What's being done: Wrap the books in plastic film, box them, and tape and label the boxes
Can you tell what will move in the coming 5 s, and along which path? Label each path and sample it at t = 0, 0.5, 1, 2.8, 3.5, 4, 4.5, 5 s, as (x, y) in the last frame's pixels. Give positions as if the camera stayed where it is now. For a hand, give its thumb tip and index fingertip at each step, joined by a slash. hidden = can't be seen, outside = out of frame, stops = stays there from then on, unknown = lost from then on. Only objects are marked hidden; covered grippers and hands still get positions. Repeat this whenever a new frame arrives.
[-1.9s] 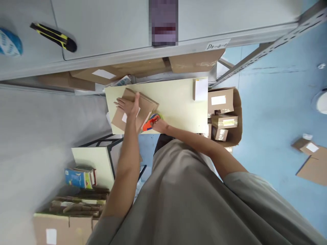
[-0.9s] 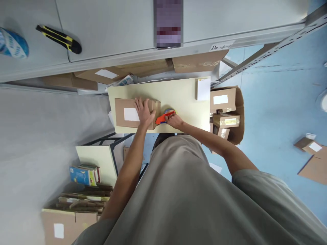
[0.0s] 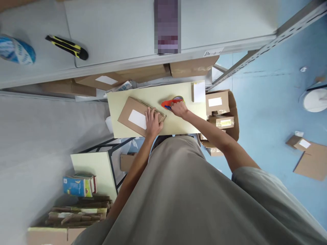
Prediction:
small taped cardboard box: (140, 118) (114, 124) (114, 124) (136, 117) (147, 120) (148, 121) (156, 105) (155, 104)
orange and blue tape dispenser: (172, 103) (149, 88) (109, 22) (118, 28) stops
left hand: (160, 123)/(161, 115) (148, 107)/(138, 92) (117, 65)/(122, 58) unknown
right hand: (172, 107)/(173, 105) (151, 100)/(155, 90) (116, 35)/(109, 18) (163, 112)/(157, 116) (167, 117)/(170, 124) (166, 119)/(166, 121) (175, 118)/(174, 106) (192, 96)/(194, 81)

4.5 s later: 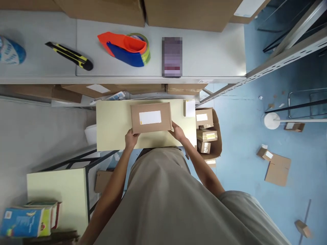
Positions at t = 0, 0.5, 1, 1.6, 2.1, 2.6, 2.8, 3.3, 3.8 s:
white adhesive label: hidden hidden (191, 108) (192, 120) (193, 137) (182, 129) (168, 132) (136, 137) (112, 142)
left hand: (139, 133)/(136, 128) (145, 121)/(143, 114) (177, 120)/(176, 112) (183, 124)/(187, 115) (195, 122)/(194, 124) (169, 136)/(169, 135) (155, 140)/(156, 139) (123, 143)/(129, 142) (111, 146)/(116, 145)
right hand: (169, 131)/(168, 119) (184, 111)/(186, 99) (191, 106)/(187, 105) (195, 128)/(192, 129) (194, 131)/(193, 131) (187, 118)/(189, 115) (172, 119)/(175, 116) (139, 124)/(144, 122) (107, 145)/(114, 145)

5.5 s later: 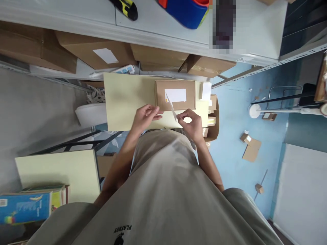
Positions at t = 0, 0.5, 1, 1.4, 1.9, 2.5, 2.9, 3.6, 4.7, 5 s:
white adhesive label: (171, 107) (175, 109) (188, 115) (178, 117) (182, 104) (177, 95) stops
left hand: (160, 108)/(157, 112) (172, 116)/(167, 117) (183, 124)/(179, 123) (173, 115)/(163, 108) (172, 106)/(168, 108) (167, 97)/(166, 99) stops
right hand: (178, 117)/(178, 119) (172, 128)/(170, 128) (195, 102)/(191, 103) (193, 123)/(190, 124) (198, 106)/(198, 108) (187, 93)/(186, 97) (186, 92)/(186, 97) (186, 93)/(186, 97) (185, 95)/(185, 98) (184, 98)/(182, 96)

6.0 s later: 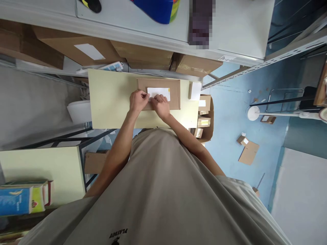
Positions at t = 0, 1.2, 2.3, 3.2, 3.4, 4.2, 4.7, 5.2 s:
small taped cardboard box: (159, 94) (159, 95) (158, 116) (221, 135) (221, 132) (204, 129) (189, 132) (189, 132)
left hand: (149, 95)/(148, 97) (138, 103)/(137, 99) (141, 120)/(139, 116) (220, 138)/(215, 136) (220, 138)/(216, 137) (201, 133)/(196, 130) (162, 143)/(162, 135) (72, 179)/(80, 171)
right hand: (154, 100)/(151, 100) (172, 103)/(171, 99) (177, 122)/(178, 118) (242, 140)/(241, 137) (240, 135)/(239, 133) (219, 126)/(215, 124) (187, 130)/(185, 124) (88, 159)/(91, 150)

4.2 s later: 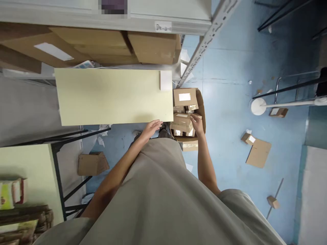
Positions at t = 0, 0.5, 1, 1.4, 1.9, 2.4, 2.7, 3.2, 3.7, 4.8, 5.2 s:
small taped cardboard box: (182, 123) (162, 127) stops
blue book with banana cover: outside outside outside outside outside outside outside outside (20, 97) (70, 82) (72, 90)
left hand: (162, 123)/(161, 121) (102, 134)/(111, 126) outside/(9, 165) outside outside outside outside outside outside/(0, 120) (27, 100)/(37, 93) outside/(21, 96)
right hand: (190, 116)/(189, 115) (130, 117)/(137, 112) (3, 149)/(17, 141) outside outside outside outside outside outside (12, 90)/(39, 87) (19, 82)/(41, 85)

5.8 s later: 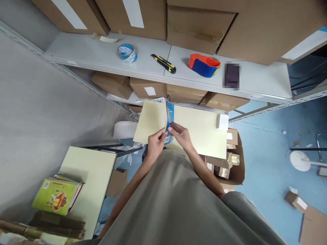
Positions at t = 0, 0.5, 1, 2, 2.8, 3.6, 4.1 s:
blue book with banana cover: (169, 121) (170, 125) (168, 125) (163, 122) (165, 126) (162, 137) (159, 133)
left hand: (167, 132)/(169, 132) (152, 132)/(151, 131) (161, 134)/(163, 132) (154, 130)/(157, 130) (151, 132)/(150, 123) (144, 134)/(136, 139) (147, 137)/(148, 129)
right hand: (170, 128)/(171, 122) (182, 127)/(178, 124) (181, 125)/(181, 120) (177, 121)/(178, 114) (175, 127)/(173, 122) (174, 133)/(173, 132) (174, 125)/(172, 129)

